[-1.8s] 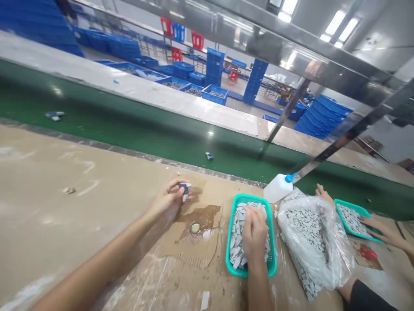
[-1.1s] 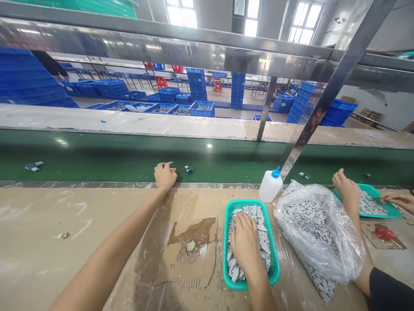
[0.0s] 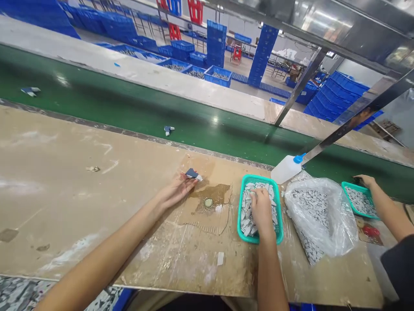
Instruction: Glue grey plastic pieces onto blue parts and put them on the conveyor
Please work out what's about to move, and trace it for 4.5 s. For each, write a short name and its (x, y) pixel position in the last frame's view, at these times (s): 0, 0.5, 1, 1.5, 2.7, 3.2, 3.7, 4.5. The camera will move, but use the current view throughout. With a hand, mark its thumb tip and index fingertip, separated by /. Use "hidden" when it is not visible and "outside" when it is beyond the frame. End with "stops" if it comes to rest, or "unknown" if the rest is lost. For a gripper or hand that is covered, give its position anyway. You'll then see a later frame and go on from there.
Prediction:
blue part with grey pieces: (193, 175) (195, 181) (194, 182) (190, 178) (199, 183) (197, 183) (207, 198) (205, 200)
small grey plastic piece: hidden (235, 196) (212, 204) (213, 199) (208, 200) (207, 199) (207, 195) (196, 196)
left hand: (189, 171)/(191, 174) (194, 190)/(198, 178) (191, 183)/(195, 173) (189, 179)/(190, 173) (192, 184)/(197, 177) (190, 184)/(193, 180) (200, 204)/(202, 196) (201, 202)/(200, 199)
right hand: (255, 193)/(248, 189) (240, 196)/(235, 189) (213, 207)/(211, 199) (215, 203)/(214, 197) (212, 206)/(210, 199) (210, 203)/(206, 197) (213, 200)/(208, 195) (205, 205)/(194, 196)

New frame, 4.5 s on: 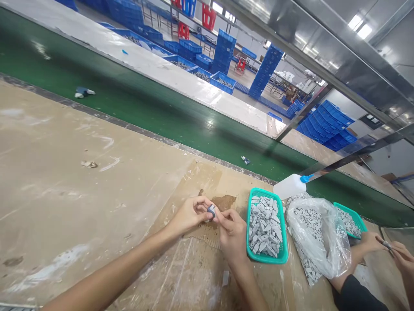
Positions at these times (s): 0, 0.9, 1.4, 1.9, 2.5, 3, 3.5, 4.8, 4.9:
blue part with grey pieces: (212, 211) (212, 187) (226, 144) (207, 145) (147, 147) stops
blue part with grey pieces: (245, 160) (245, 160) (245, 160) (230, 167) (209, 178) (199, 180) (206, 186) (211, 192) (211, 193)
small grey plastic piece: hidden hidden hidden hidden (276, 202) (226, 215) (222, 212) (217, 212) (218, 212)
left hand: (219, 215)/(214, 210) (212, 183)/(212, 179) (230, 145)/(223, 145) unknown
right hand: (221, 218)/(211, 208) (262, 203)/(258, 201) (255, 213)/(252, 208) (261, 205)/(257, 200) (279, 204)/(273, 199) (228, 220)/(224, 208) (223, 218)/(223, 209) (222, 221)/(217, 213) (223, 220)/(217, 212)

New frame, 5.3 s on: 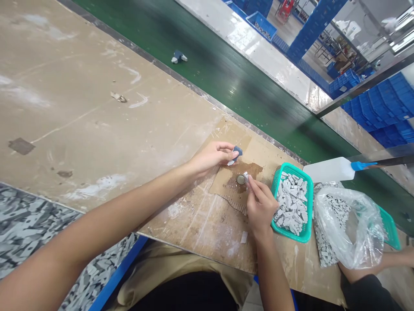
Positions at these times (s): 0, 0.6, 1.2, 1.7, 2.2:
blue part with grey pieces: (236, 154) (247, 178) (248, 181) (243, 179) (232, 157)
small grey plastic piece: (246, 175) (261, 179) (253, 179) (247, 175) hidden
left hand: (243, 155)/(238, 153) (247, 185)/(249, 178) (250, 189)/(250, 182) (249, 186)/(247, 179) (234, 159)/(237, 149)
right hand: (253, 187)/(249, 176) (263, 189)/(263, 179) (258, 191)/(258, 180) (255, 191)/(250, 176) (302, 199)/(301, 186)

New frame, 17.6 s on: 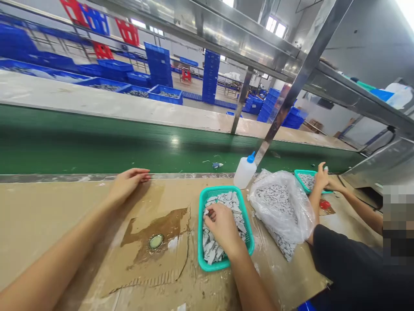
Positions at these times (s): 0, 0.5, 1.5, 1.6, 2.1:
blue part with grey pieces: (217, 165) (210, 165) outside outside outside
small grey plastic piece: hidden (211, 204) (151, 250) (155, 247) (150, 246)
left hand: (145, 174)/(150, 172) (211, 167)/(207, 162) (113, 227)/(119, 208) (110, 224)/(114, 211) (108, 218)/(108, 217)
right hand: (207, 217)/(204, 212) (214, 206)/(209, 202) (148, 259)/(155, 246) (154, 256)/(158, 246) (156, 252)/(153, 244)

